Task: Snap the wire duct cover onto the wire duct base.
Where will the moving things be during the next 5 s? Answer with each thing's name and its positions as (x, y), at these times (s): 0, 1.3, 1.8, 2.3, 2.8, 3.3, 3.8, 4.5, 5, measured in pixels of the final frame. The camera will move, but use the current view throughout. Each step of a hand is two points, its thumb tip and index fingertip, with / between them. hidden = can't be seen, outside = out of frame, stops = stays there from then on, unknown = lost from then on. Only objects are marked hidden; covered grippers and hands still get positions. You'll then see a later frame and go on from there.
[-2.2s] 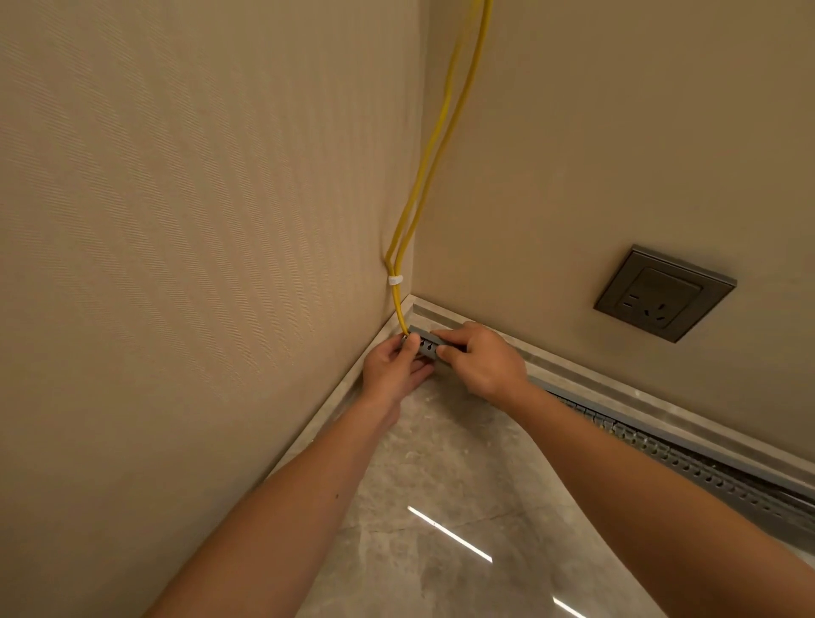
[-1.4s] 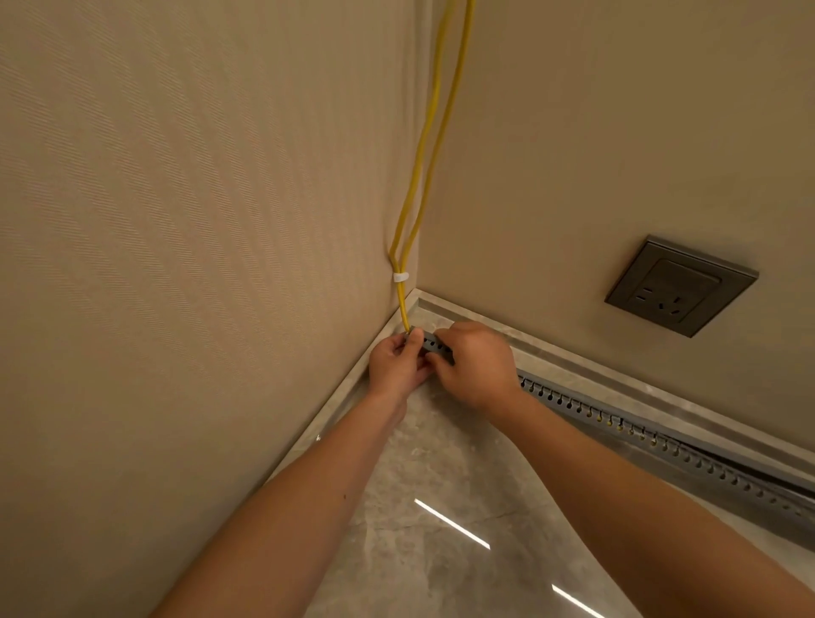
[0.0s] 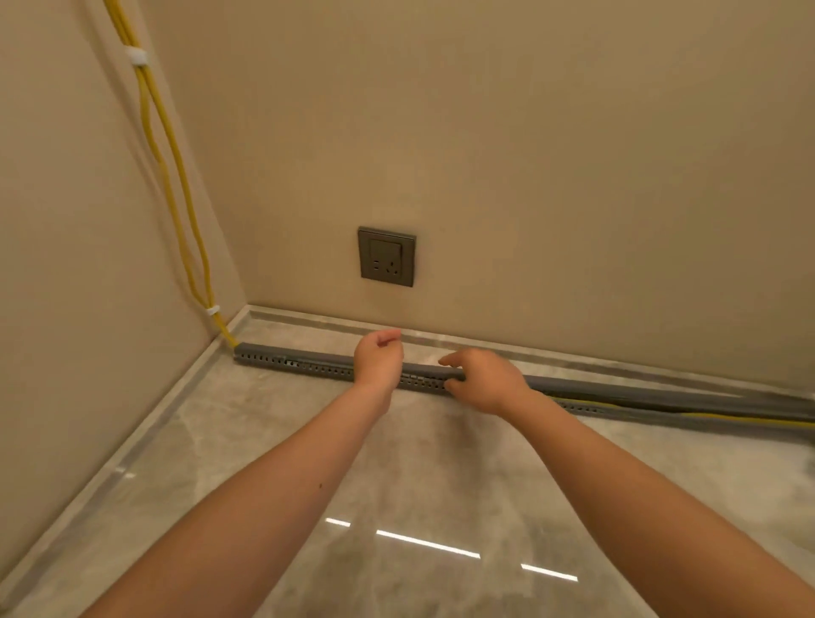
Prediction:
grey wire duct cover: (541, 385) (606, 388) (687, 396) (682, 398) (693, 396) (700, 400) (687, 402) (695, 404) (686, 401)
grey slotted wire duct base: (548, 401) (606, 408) (674, 417) (691, 419) (703, 417) (704, 418) (688, 417) (695, 419) (686, 415)
long yellow cable: (208, 299) (208, 299) outside outside outside outside outside outside outside
left hand: (394, 345)/(403, 334) (791, 408)/(802, 408) outside outside outside outside outside outside outside
right hand: (448, 378)/(439, 357) outside outside outside outside outside outside outside outside

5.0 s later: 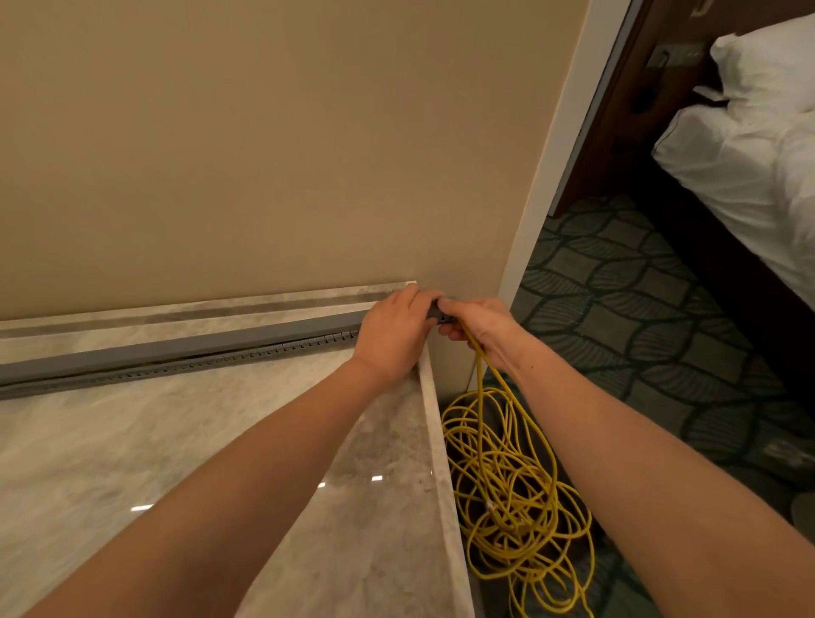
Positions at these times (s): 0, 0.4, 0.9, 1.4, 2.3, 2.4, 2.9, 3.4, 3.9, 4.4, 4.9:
grey wire duct cover: (204, 344) (188, 344) (186, 346) (180, 344) (176, 330) (180, 329) (154, 347) (78, 379) (93, 367) (33, 373) (17, 326)
grey slotted wire duct base: (204, 361) (189, 362) (187, 363) (181, 360) (178, 347) (181, 346) (156, 363) (85, 395) (95, 383) (33, 389) (19, 343)
long yellow cable: (471, 336) outside stops
left hand: (429, 319)/(438, 291) (410, 317)/(420, 291) (408, 322)/(417, 302) (409, 327)/(420, 295) (411, 325)/(410, 301) (411, 326)/(409, 305) (411, 341)/(413, 314) (271, 365)/(277, 323) (45, 394)/(56, 342) outside outside
right hand: (435, 304)/(438, 315) (435, 297)/(436, 291) (434, 320)/(435, 310) (437, 325)/(434, 311) (427, 318)/(430, 305) (427, 316)/(431, 307) (431, 324)/(433, 310) (339, 354)/(335, 338) (167, 369)/(161, 355) (72, 384)/(78, 369) (77, 339)/(81, 325)

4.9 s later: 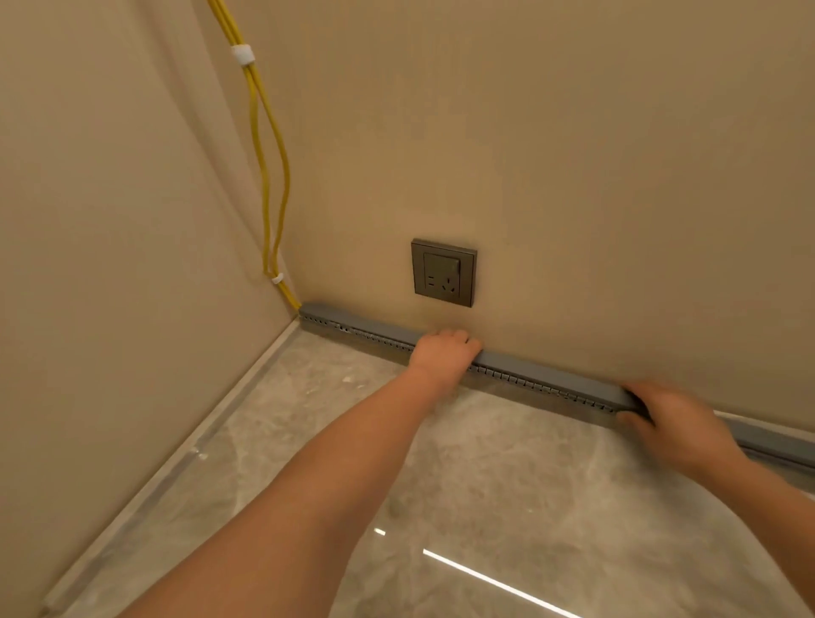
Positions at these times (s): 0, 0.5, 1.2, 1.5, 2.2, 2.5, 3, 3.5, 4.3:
grey wire duct cover: (579, 385) (569, 368) (575, 367) (581, 370) (591, 370) (583, 370) (592, 376) (597, 371) (602, 375)
grey slotted wire duct base: (576, 400) (567, 380) (574, 381) (580, 384) (589, 383) (581, 384) (590, 390) (595, 384) (600, 389)
left hand: (445, 363)/(469, 340) (437, 362)/(463, 334) (441, 375)/(453, 354) (460, 370)/(463, 348) (485, 361)/(485, 347) (504, 372)/(503, 349) (517, 382)/(521, 359) (521, 368)/(525, 352) (527, 375)/(536, 353)
right hand: (624, 415)/(623, 401) (614, 400)/(620, 388) (611, 389)/(608, 373) (618, 390)/(606, 365) (640, 388)/(625, 377) (628, 391)/(617, 372) (642, 395)/(636, 377) (676, 397)/(656, 378) (670, 398)/(659, 373)

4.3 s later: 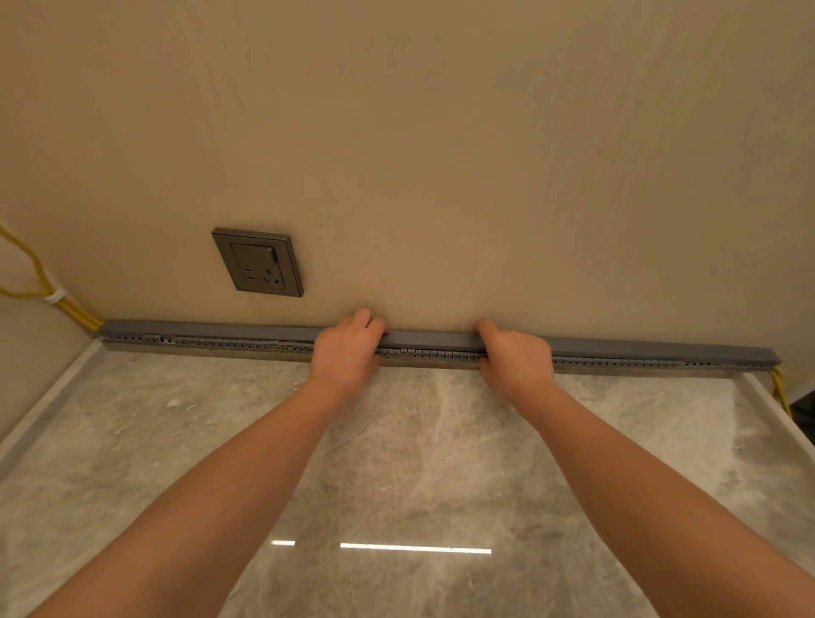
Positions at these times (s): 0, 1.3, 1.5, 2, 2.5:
grey wire duct cover: (439, 340) (442, 358) stops
grey slotted wire duct base: (439, 354) (442, 371) stops
left hand: (374, 354)/(379, 331) (369, 367)/(374, 343) (368, 370)/(376, 346) stops
right hand: (494, 349)/(484, 329) (482, 361)/(474, 351) (485, 366)/(476, 354) (484, 368)/(476, 341) (496, 369)/(482, 343)

